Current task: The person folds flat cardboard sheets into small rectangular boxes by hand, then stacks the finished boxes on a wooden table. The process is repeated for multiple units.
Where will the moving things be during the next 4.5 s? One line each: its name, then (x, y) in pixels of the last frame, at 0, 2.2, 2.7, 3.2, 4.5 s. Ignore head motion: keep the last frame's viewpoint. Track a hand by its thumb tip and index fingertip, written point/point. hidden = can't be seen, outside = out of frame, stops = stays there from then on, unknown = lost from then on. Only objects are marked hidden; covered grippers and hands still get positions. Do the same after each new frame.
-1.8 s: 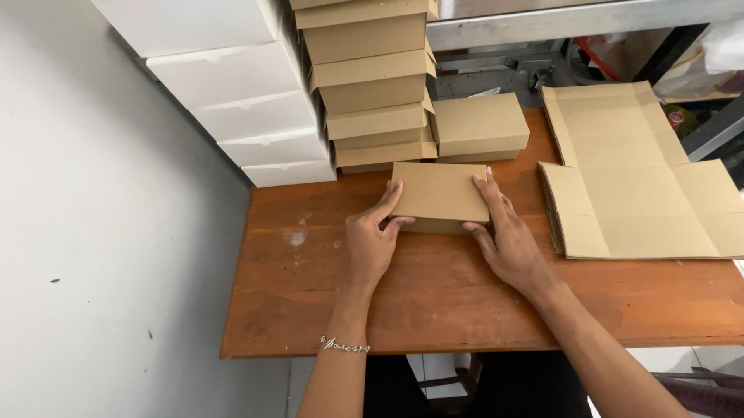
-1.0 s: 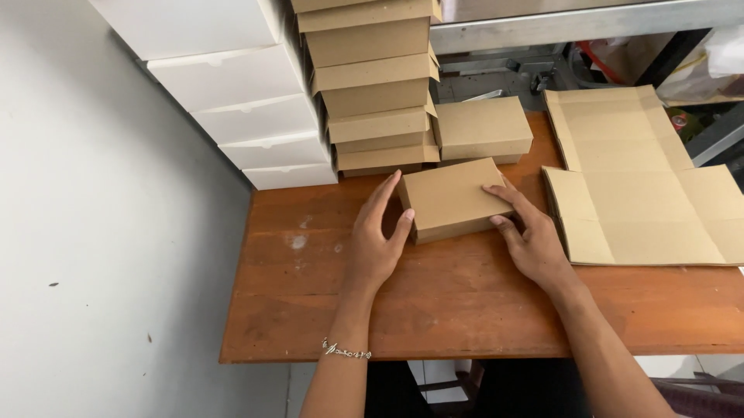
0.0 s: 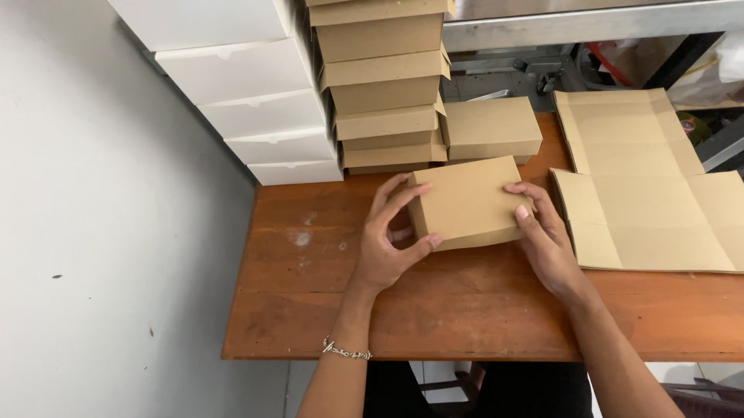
brown cardboard box with lid: (468, 203) (506, 101) (506, 101) (506, 101) (534, 141)
left hand: (442, 240)/(426, 186) (422, 225)/(431, 217) (422, 224)/(432, 216) (421, 224)/(429, 217) (409, 211)/(419, 204)

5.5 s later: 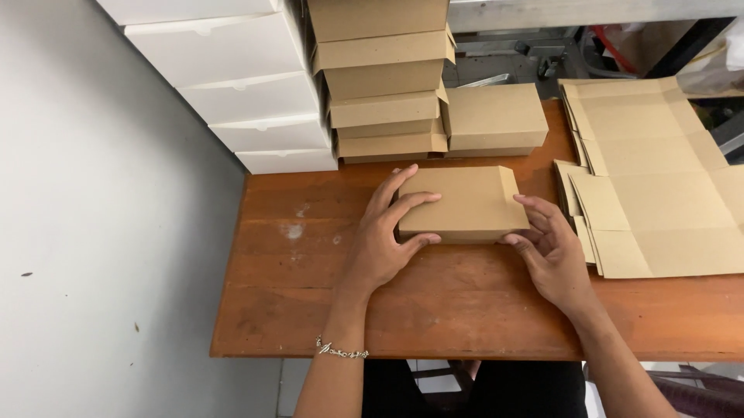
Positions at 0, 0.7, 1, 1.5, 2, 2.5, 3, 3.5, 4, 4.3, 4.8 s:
brown cardboard box with lid: (460, 204) (458, 206) (451, 205) (449, 200) (451, 195) (455, 192) (457, 192) (458, 194) (469, 188) stops
left hand: (444, 240)/(439, 198) (444, 242)/(441, 201) (443, 241)/(439, 200) (435, 231)/(407, 174) (405, 216)/(395, 169) (409, 216)/(409, 199) (407, 216)/(405, 237) (409, 219)/(404, 241) (425, 207)/(408, 171) (430, 213)/(427, 172) (445, 235)/(435, 193)
right hand: (512, 237)/(520, 197) (518, 224)/(512, 210) (510, 243)/(508, 206) (482, 231)/(487, 206) (491, 230)/(498, 201) (492, 226)/(508, 197) (496, 224)/(496, 217) (501, 226)/(496, 226) (493, 220)/(515, 180) (505, 219)/(509, 182) (500, 213)/(504, 190)

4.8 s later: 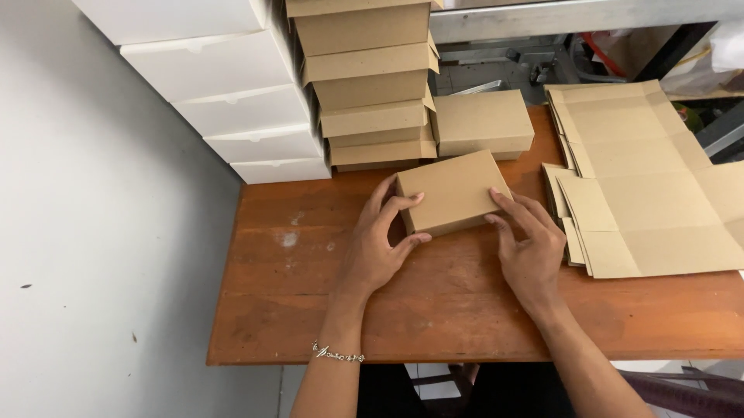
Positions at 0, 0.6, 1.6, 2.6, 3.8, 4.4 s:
left hand: (432, 238)/(422, 198) (424, 225)/(397, 182) (403, 222)/(398, 229) (416, 212)/(408, 190) (414, 218)/(418, 201) (404, 214)/(415, 198)
right hand: (487, 215)/(489, 193) (492, 222)/(490, 212) (490, 226)/(490, 222) (478, 225)/(474, 198) (494, 221)/(476, 202) (491, 219)/(482, 196)

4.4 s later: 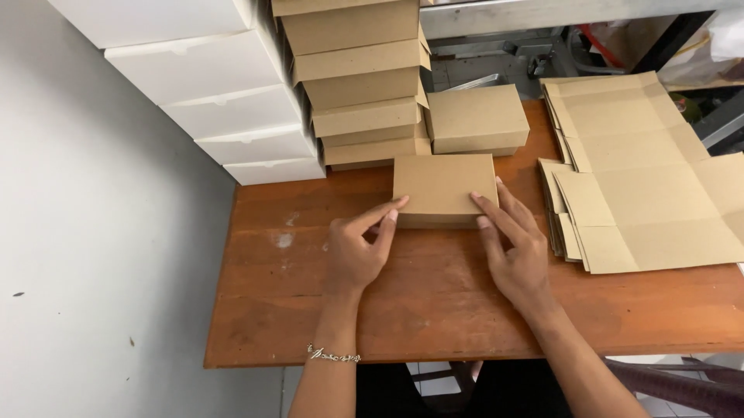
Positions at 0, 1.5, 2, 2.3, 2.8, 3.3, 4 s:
brown cardboard box with lid: (445, 190) (490, 91) (485, 94) (485, 94) (485, 94) (489, 104) (464, 211)
left hand: (398, 214)/(409, 198) (391, 214)/(411, 212) (392, 215)/(410, 214) (401, 218)/(414, 216) (404, 222)/(415, 219) (401, 223)/(413, 221) (442, 266)/(402, 174)
right hand: (486, 217)/(476, 194) (550, 92)/(549, 72) (573, 70)/(562, 71) (716, 132)/(691, 147) (501, 158)/(534, 60) (536, 130)/(522, 93) (512, 242)/(512, 220)

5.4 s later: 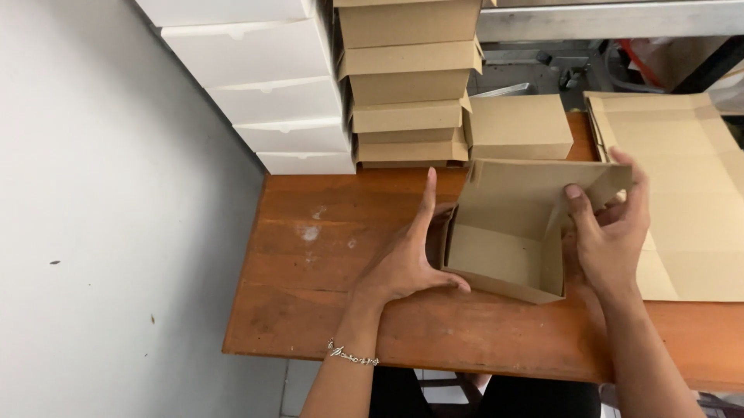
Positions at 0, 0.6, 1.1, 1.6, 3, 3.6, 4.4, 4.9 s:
brown cardboard box with lid: (514, 230) (493, 224) (475, 216) (482, 214) (482, 215) (472, 215) (471, 215) (488, 211)
left hand: (474, 292)/(429, 169) (464, 251)/(402, 158) (422, 210)/(427, 207) (436, 218)/(419, 180) (474, 255)/(464, 248) (454, 230)/(448, 233) (424, 205)/(424, 182) (459, 237)/(447, 182)
right hand: (575, 189)/(608, 156) (549, 225)/(529, 196) (533, 229)/(516, 206) (557, 257)/(512, 208) (534, 239)/(514, 207) (508, 264)/(491, 225) (491, 264)/(486, 230) (551, 229)/(520, 213)

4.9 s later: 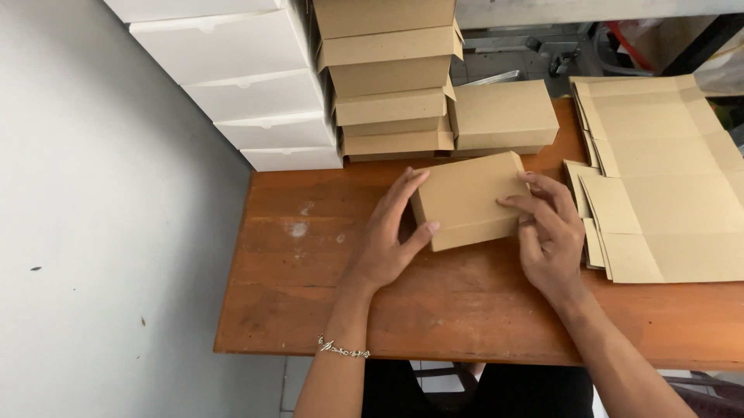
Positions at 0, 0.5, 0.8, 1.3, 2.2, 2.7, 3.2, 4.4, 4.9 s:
brown cardboard box with lid: (471, 202) (473, 198) (470, 197) (467, 197) (461, 211) (453, 222) (459, 228) (458, 216) (481, 218)
left hand: (441, 228)/(428, 173) (456, 252)/(436, 176) (455, 247)/(433, 175) (442, 242)/(437, 191) (421, 201)/(405, 153) (390, 197)/(402, 156) (403, 201)/(416, 176) (423, 203)/(417, 175) (435, 226)/(432, 173)
right hand: (534, 217)/(503, 202) (518, 207)/(506, 186) (512, 204)/(504, 178) (529, 196)/(514, 172) (509, 228)/(498, 188) (515, 232)/(496, 191) (542, 227)/(490, 184) (501, 236)/(495, 198) (549, 210)/(509, 191)

